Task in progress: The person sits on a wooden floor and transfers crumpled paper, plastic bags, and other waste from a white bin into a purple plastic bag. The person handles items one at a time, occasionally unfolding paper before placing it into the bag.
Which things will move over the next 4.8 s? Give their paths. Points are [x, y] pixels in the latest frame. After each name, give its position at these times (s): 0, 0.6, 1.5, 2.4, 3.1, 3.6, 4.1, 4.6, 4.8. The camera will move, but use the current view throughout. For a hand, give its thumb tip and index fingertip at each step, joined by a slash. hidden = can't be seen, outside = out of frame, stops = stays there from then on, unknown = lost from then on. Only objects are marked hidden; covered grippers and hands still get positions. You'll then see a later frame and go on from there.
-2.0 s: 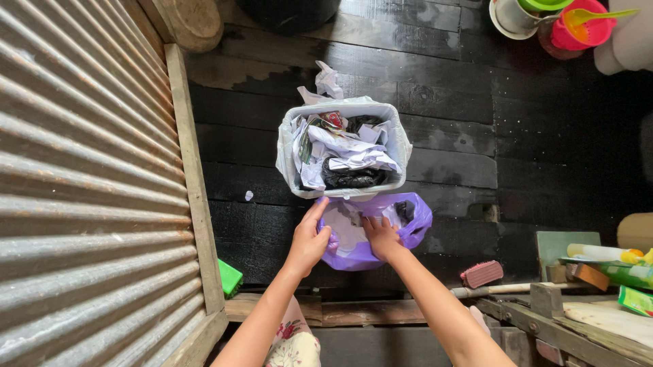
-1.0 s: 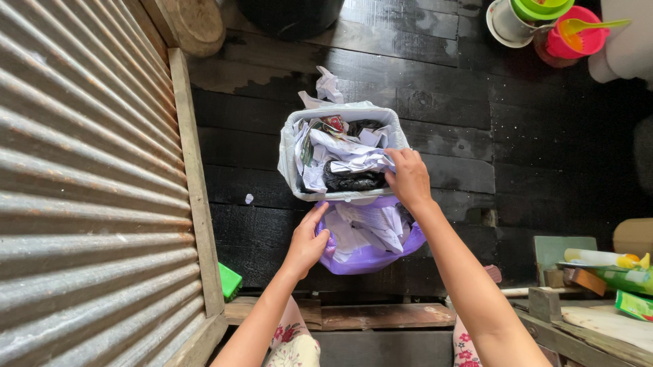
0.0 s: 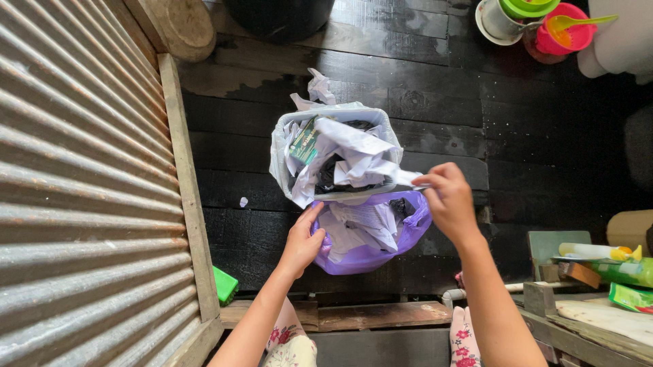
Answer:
crumpled white paper sheet: [375, 170] [349, 166] [374, 195] [360, 223] [358, 230] stops
right hand: [430, 189]/[416, 181] [349, 156]/[348, 128] [408, 202]/[398, 192] [339, 266]/[330, 239] [341, 241]/[334, 217] [359, 176]/[357, 137] [362, 159]/[354, 140] [385, 151]/[378, 134] [400, 147]/[390, 127]

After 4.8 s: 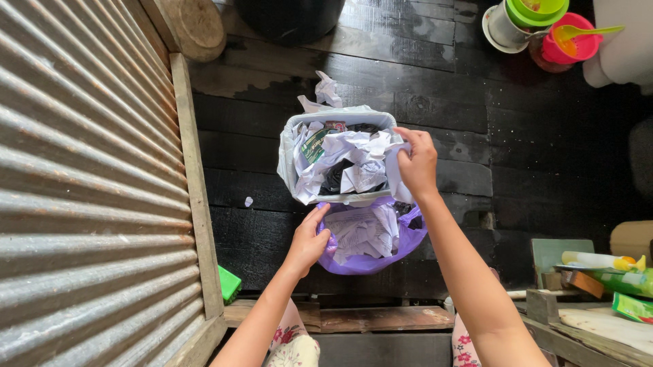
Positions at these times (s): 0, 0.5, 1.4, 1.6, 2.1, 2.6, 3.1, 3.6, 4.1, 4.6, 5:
long crumpled white paper: [359, 148] [391, 151] [384, 216] [368, 228] [364, 223] [365, 222] [350, 233] stops
folded white paper scrap: [360, 178] [360, 178] [360, 178] [360, 178] [360, 178] [360, 178] [360, 178] [340, 170] [345, 168] [378, 180] [358, 226]
right hand: [404, 150]/[396, 130] [439, 150]/[435, 144] [423, 208]/[418, 201] [398, 230]/[386, 220] [333, 259]/[328, 233] [335, 259]/[332, 235] [343, 241]/[333, 228] [356, 177]/[354, 147] [367, 164]/[369, 151] [399, 181]/[397, 168] [374, 234]/[371, 215]

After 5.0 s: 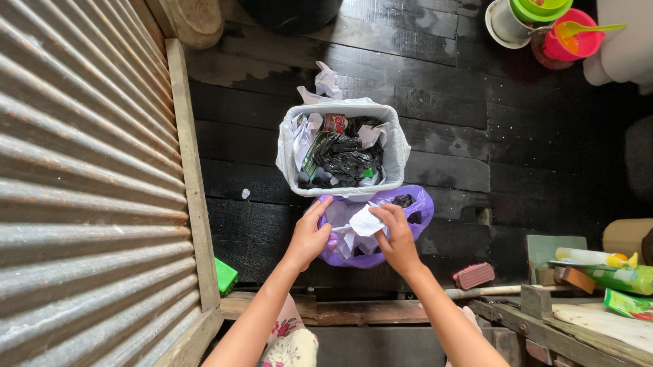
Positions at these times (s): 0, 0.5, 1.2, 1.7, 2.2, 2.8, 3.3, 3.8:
folded white paper scrap: [365, 221] [357, 221] [354, 220] [349, 225] stops
crumpled black plastic bag: [343, 159] [343, 159] [343, 159] [343, 159] [343, 159] [336, 160] [342, 159] [374, 210]
right hand: [376, 229]/[374, 210] [342, 261]/[337, 231] [343, 263]/[331, 217] [341, 246]/[336, 208] [354, 177]/[353, 135] [353, 176]/[346, 140] [368, 163]/[365, 147] [397, 226]/[394, 212]

